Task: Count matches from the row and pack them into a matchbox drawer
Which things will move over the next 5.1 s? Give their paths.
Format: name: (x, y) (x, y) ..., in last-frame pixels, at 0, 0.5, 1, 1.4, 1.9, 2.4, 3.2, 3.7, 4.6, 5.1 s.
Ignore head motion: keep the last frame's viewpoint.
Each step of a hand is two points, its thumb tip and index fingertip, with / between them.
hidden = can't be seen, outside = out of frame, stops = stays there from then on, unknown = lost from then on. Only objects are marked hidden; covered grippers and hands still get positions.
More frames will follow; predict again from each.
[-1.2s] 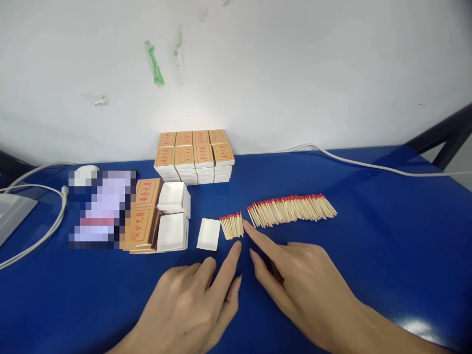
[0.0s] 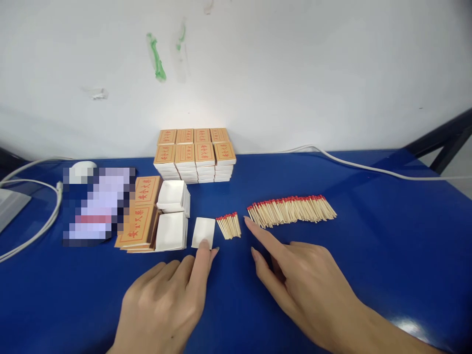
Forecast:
left hand: (203, 259)/(207, 245) (218, 263)/(222, 243) (214, 265)/(221, 230) (214, 264)/(220, 228) (213, 265)/(221, 230) (225, 281)/(233, 255) stops

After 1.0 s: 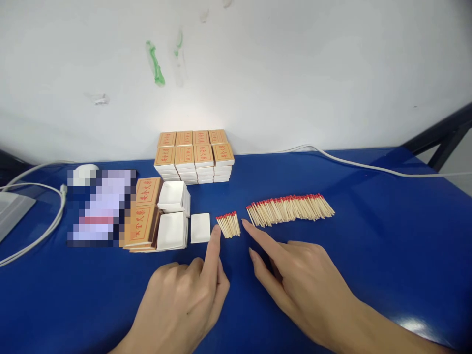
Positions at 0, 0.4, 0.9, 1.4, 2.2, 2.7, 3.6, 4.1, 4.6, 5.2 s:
left hand: (214, 262)/(221, 229) (215, 262)/(220, 227) (214, 263)/(221, 229) (225, 278)/(233, 253) (225, 277)/(233, 254) (225, 277)/(233, 254) (226, 279)/(234, 256) (227, 277)/(233, 255) (225, 274)/(232, 254) (227, 282)/(237, 263)

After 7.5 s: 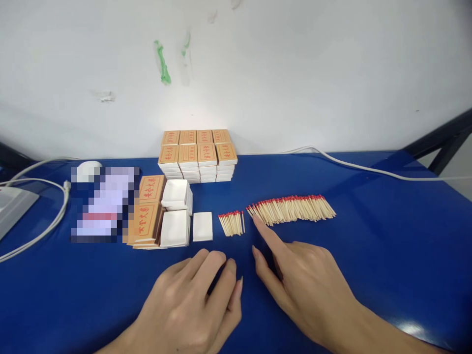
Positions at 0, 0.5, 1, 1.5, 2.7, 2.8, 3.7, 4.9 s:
left hand: (233, 278)/(239, 268) (233, 277)/(239, 268) (232, 278)/(238, 270) (231, 276)/(239, 268) (234, 277)/(239, 237) stops
right hand: (262, 247)/(256, 219) (261, 247)/(255, 217) (260, 251)/(253, 219) (258, 253)/(252, 219) (256, 257)/(248, 224) stops

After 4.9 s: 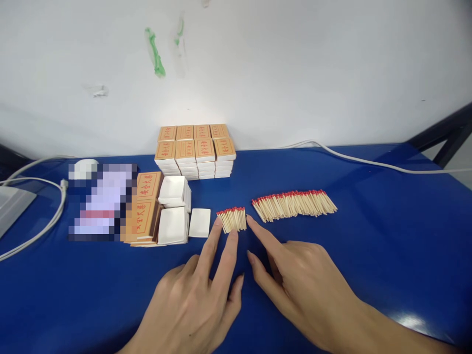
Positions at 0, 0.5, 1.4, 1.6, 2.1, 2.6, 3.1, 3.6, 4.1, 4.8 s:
a few red-tipped matches: hidden hidden hidden hidden (255, 207) (253, 207) (253, 208) (253, 208) (250, 213) (250, 219)
right hand: (255, 254)/(248, 219) (256, 255)/(247, 219) (261, 245)/(255, 213) (261, 244)/(256, 213) (262, 245)/(256, 213) (262, 245)/(257, 213) (261, 244)/(257, 212) (261, 244)/(256, 213) (260, 250)/(253, 216) (264, 244)/(254, 224)

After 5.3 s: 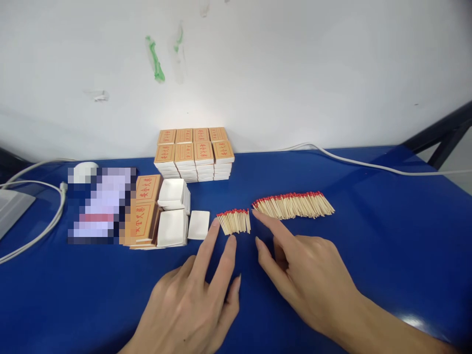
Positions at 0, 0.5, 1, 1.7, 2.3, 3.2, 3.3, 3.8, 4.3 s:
red-tipped match: hidden hidden hidden (255, 209) (253, 216) (249, 220) (246, 219) (241, 216) (241, 216)
left hand: (228, 276)/(235, 239) (241, 276)/(249, 239) (241, 274)/(249, 234) (236, 282)/(241, 243) (237, 279)/(242, 245) stops
right hand: (262, 240)/(256, 215) (266, 236)/(250, 209) (262, 237)/(250, 214) (266, 241)/(259, 213) (263, 239)/(257, 220) (258, 227)/(261, 238) (251, 226)/(254, 236) (247, 223)/(251, 233) (247, 218)/(251, 232)

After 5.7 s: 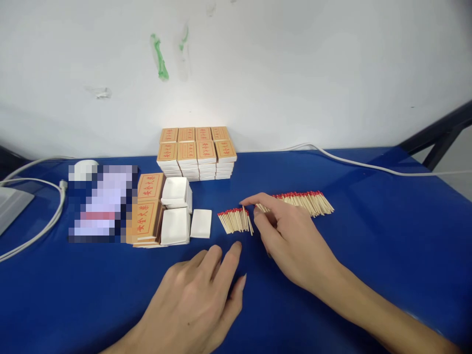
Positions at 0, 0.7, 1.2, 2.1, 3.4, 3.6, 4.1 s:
left hand: (239, 275)/(243, 245) (225, 256)/(219, 224) (232, 256)/(224, 219) (230, 266)/(231, 231) stops
right hand: (256, 210)/(241, 208) (262, 217)/(256, 227) (259, 221)/(251, 224) (274, 218)/(268, 220) (274, 217)/(276, 226) (271, 219)/(271, 226) (247, 221)/(251, 231)

